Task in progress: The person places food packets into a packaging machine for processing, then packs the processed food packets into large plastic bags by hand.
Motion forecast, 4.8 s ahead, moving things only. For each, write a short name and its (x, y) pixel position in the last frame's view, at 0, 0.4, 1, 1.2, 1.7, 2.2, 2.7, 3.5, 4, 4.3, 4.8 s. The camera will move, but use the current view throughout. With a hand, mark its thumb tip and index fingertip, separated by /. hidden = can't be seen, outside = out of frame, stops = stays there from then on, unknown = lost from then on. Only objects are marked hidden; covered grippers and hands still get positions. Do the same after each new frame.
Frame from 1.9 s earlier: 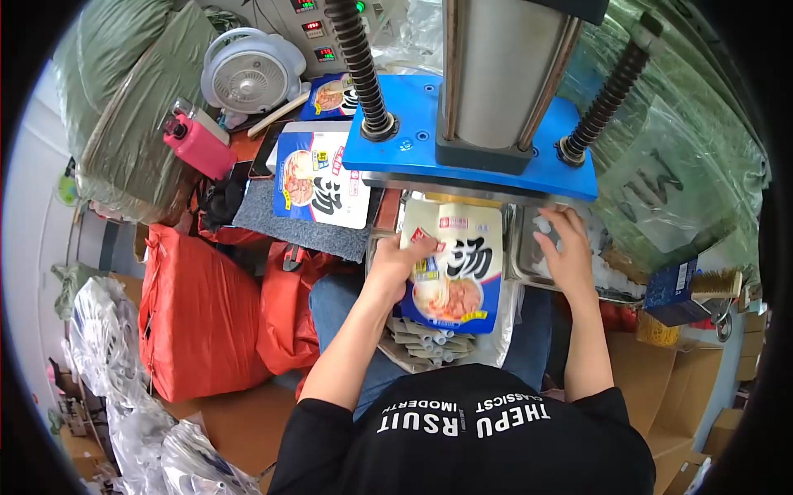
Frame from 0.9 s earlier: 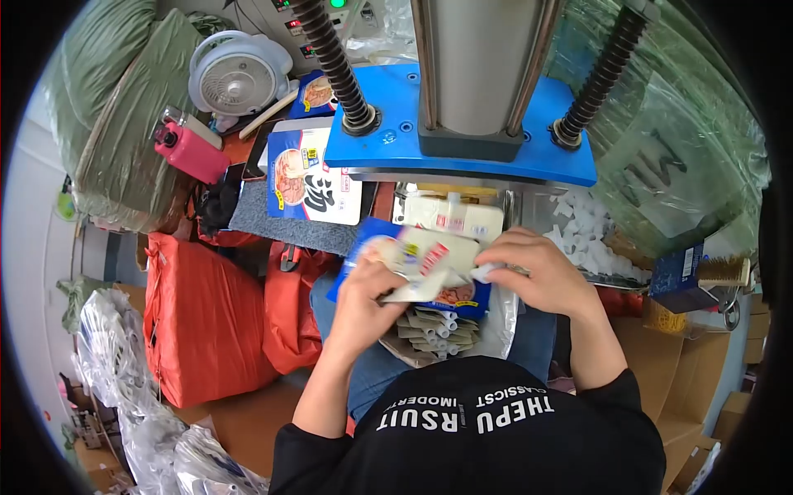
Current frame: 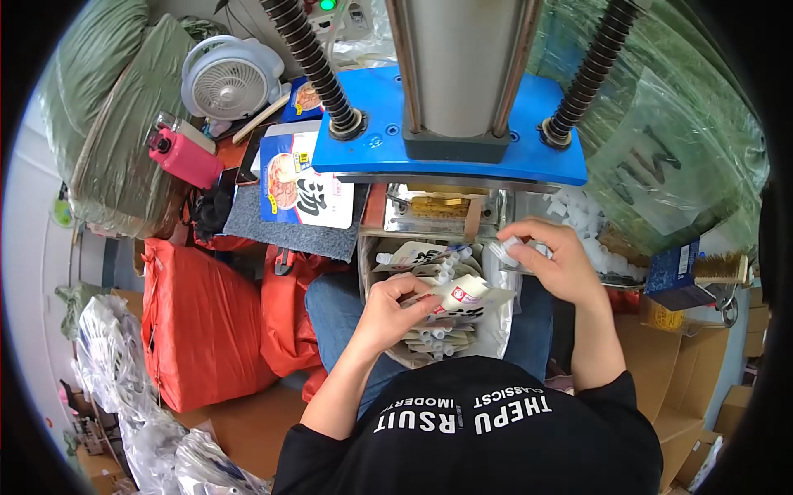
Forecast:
blue and white soup pouch: (456, 298) (451, 307) (443, 253) (443, 253) (443, 253) hidden hidden hidden hidden hidden hidden
blue and white soup pouch: (305, 181) (305, 181) (305, 181) (324, 214) (391, 259) (443, 279) (442, 256) (442, 256) hidden hidden hidden
blue and white soup pouch: hidden hidden hidden (306, 180) (306, 180) (306, 180) (303, 179) (323, 215) (449, 330) (442, 271) (440, 260)
white plastic spout: (504, 249) (474, 259) (461, 231) (457, 222) (445, 200) hidden hidden hidden hidden hidden hidden
white plastic spout: hidden hidden hidden (531, 227) (499, 259) (445, 210) hidden hidden hidden hidden hidden
white plastic spout: hidden hidden hidden hidden hidden hidden (530, 237) (496, 268) (469, 291) (443, 201) hidden
left hand: (436, 299)/(433, 294) (436, 293)/(436, 293) (370, 207)/(361, 201) (337, 268)/(333, 234) (379, 291)/(378, 278) (425, 262)/(427, 257) (333, 204)/(311, 178) (317, 245)/(313, 236) (430, 326)/(430, 321) (424, 253)/(426, 248) (331, 246)/(322, 214)
right hand: (512, 256)/(503, 244) (484, 277)/(476, 257) (531, 239)/(527, 222) (532, 228)/(526, 212) (507, 259)/(502, 243) (514, 252)/(511, 223) (524, 258)/(531, 239) (465, 345)/(462, 337) (474, 299)/(464, 280) (530, 249)/(526, 221) (549, 216)/(546, 203)

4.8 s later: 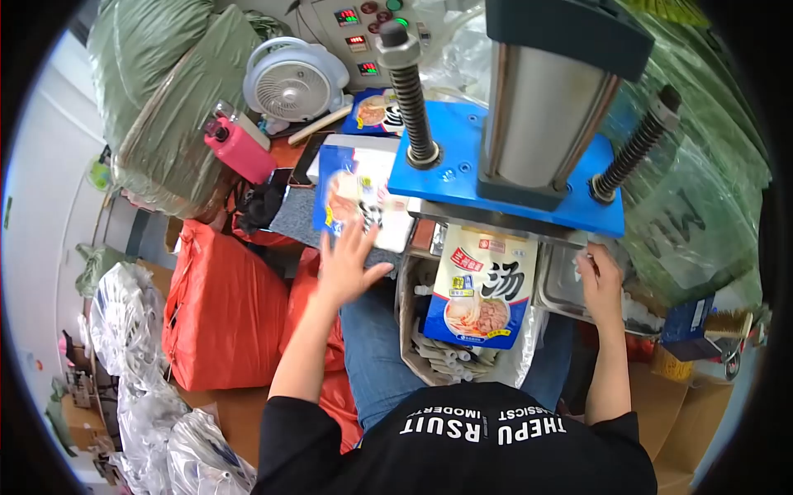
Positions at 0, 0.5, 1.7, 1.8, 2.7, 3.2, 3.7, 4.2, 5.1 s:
blue and white soup pouch: (362, 200) (399, 279) (484, 289) (483, 288) (482, 276) hidden hidden hidden hidden
blue and white soup pouch: hidden (361, 194) (361, 194) (361, 194) (474, 325) (488, 289) (484, 283) (484, 283) hidden
blue and white soup pouch: hidden hidden hidden hidden (366, 196) (366, 196) (385, 243) (469, 331) (480, 288)
blue and white soup pouch: hidden hidden hidden hidden hidden hidden (382, 189) (382, 189) (387, 218)
white plastic spout: (582, 259) (527, 296) hidden hidden (491, 252) hidden hidden hidden hidden
left hand: (377, 260)/(373, 229) (412, 294)/(409, 284) (472, 265)/(474, 259) (471, 263)/(473, 256) (452, 335)/(451, 323) (471, 258)/(473, 257) (382, 287)/(386, 260) (457, 344)/(455, 332) (382, 279)/(381, 251)
right hand: (584, 260)/(582, 248) (532, 297)/(528, 288) (578, 280)/(578, 265) (575, 275)/(575, 264) (507, 315)/(504, 302) (567, 256)/(572, 240) (577, 263)/(578, 252) (508, 323)/(505, 307) (591, 245)/(587, 237)

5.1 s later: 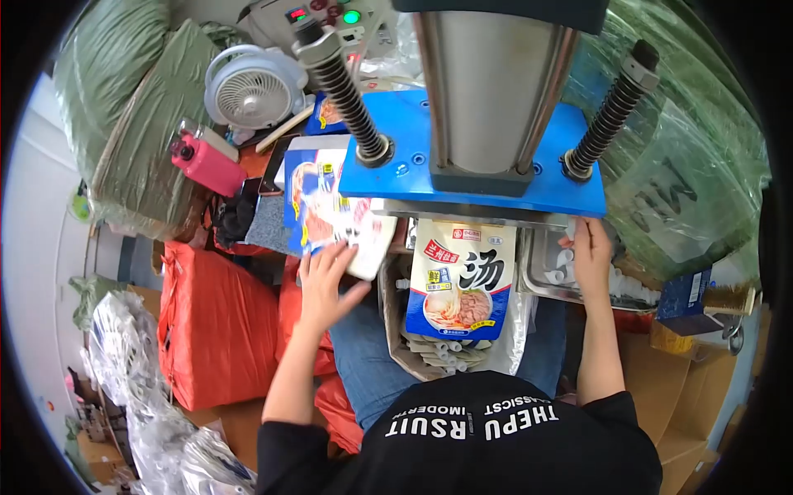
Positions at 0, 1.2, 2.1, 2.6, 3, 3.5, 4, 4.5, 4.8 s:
blue and white soup pouch: (344, 223) (463, 282) (449, 282) hidden hidden hidden hidden hidden hidden
blue and white soup pouch: (310, 171) (310, 171) (453, 324) (463, 278) (431, 361) stops
white plastic spout: (569, 231) hidden (465, 258) hidden hidden hidden hidden hidden hidden
left hand: (359, 281)/(354, 252) (438, 251)/(439, 244) (435, 335)/(435, 325) (444, 253)/(447, 251) (413, 308)/(408, 294) (400, 307)/(375, 288) (337, 310)/(341, 310) (331, 299)/(338, 290) (393, 297)/(397, 291)
right hand: (574, 224)/(569, 216) (560, 246)/(556, 242) (484, 302)/(481, 294) (515, 362)/(507, 340) (454, 319)/(443, 293) (507, 352)/(516, 324) (560, 314)/(557, 320) (552, 315)/(550, 319) (526, 331)/(526, 329)

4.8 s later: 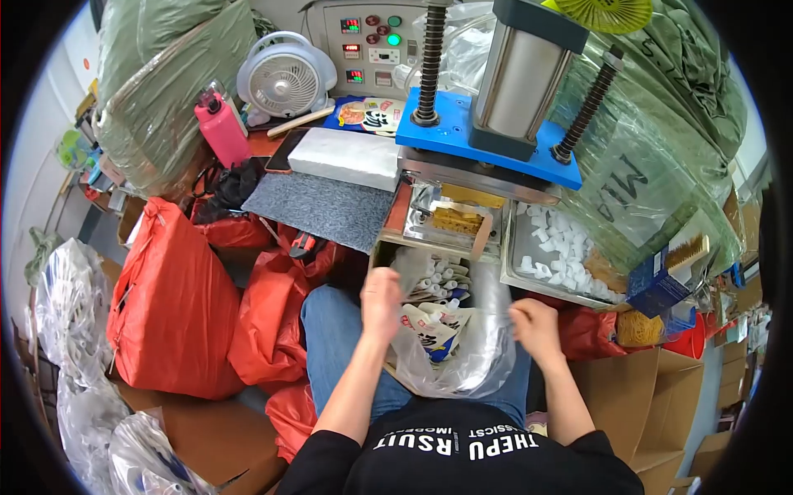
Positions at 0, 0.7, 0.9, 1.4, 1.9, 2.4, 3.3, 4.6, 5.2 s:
clear plastic bag of pouches: (449, 324) (426, 322) (427, 322) (426, 321) (428, 312) (431, 311) (420, 310) (424, 310) (428, 309)
left hand: (388, 276)/(392, 272) (432, 288)/(432, 265) (422, 279)/(425, 272) (418, 293)/(419, 292) (436, 285)/(430, 285) (425, 270)/(421, 285) (435, 289)/(436, 281) (418, 290)/(418, 288) (425, 298)/(422, 292)
right hand: (511, 315)/(511, 314) (428, 282)/(435, 285) (432, 272)/(436, 279) (433, 267)/(427, 274) (443, 277)/(439, 283) (452, 282)/(456, 284) (446, 281)/(440, 278) (428, 289)/(421, 286) (445, 287)/(445, 285)

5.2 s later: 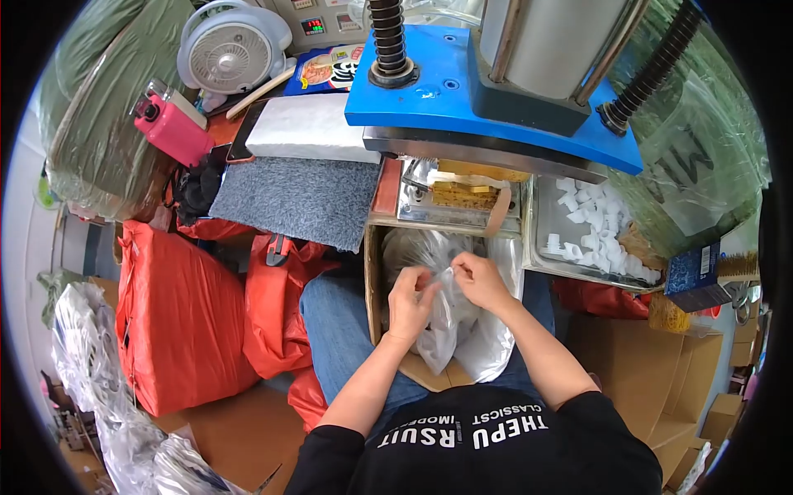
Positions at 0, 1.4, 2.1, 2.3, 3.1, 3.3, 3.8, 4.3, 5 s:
clear plastic bag of pouches: (436, 303) (433, 305) (435, 305) (438, 305) (466, 316) (484, 330) (442, 318) (411, 363) hidden
left hand: (432, 286)/(428, 281) (433, 290)/(432, 290) (428, 285)/(426, 292) (431, 285)/(429, 289) (442, 293)/(447, 272) (447, 299)/(444, 301) (426, 422)/(423, 425) (420, 397)/(421, 383) unknown
right hand: (456, 270)/(456, 267) (457, 280)/(456, 279) (455, 263)/(447, 266) (439, 271)/(444, 285) (443, 283)/(441, 283) (479, 252)/(485, 240) (457, 197)/(469, 186) (453, 302)/(463, 302) (291, 288)/(273, 277)

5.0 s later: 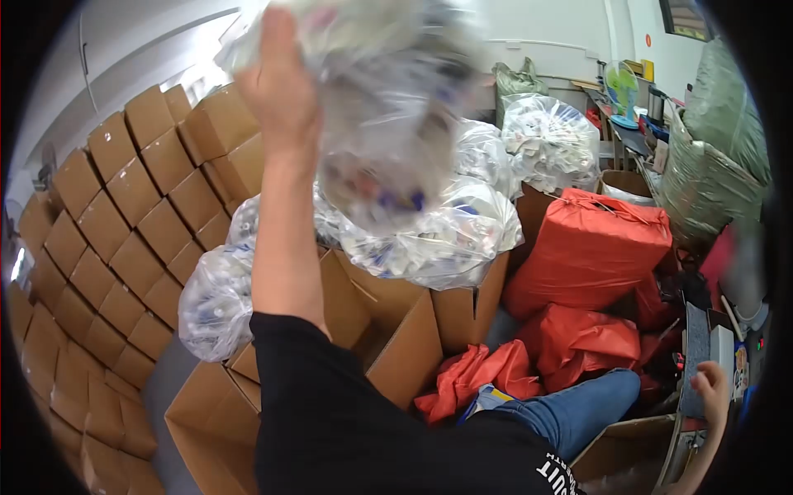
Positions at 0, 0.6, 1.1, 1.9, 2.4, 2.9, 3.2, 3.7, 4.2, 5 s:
clear plastic bag of pouches: (372, 99) (220, 233) (235, 231) hidden hidden hidden hidden hidden hidden hidden
empty clear plastic bag: hidden hidden hidden outside outside outside outside outside (603, 494) (613, 479)
left hand: (278, 17)/(291, 8) (245, 268)/(248, 270) (286, 244)/(262, 237) (545, 479)/(552, 475) outside outside outside (617, 482)/(617, 486) (605, 438)/(624, 430) (627, 436)/(650, 429)
right hand: (700, 379)/(701, 368) (664, 402)/(665, 398) (657, 431)/(659, 423) outside outside outside outside outside outside outside

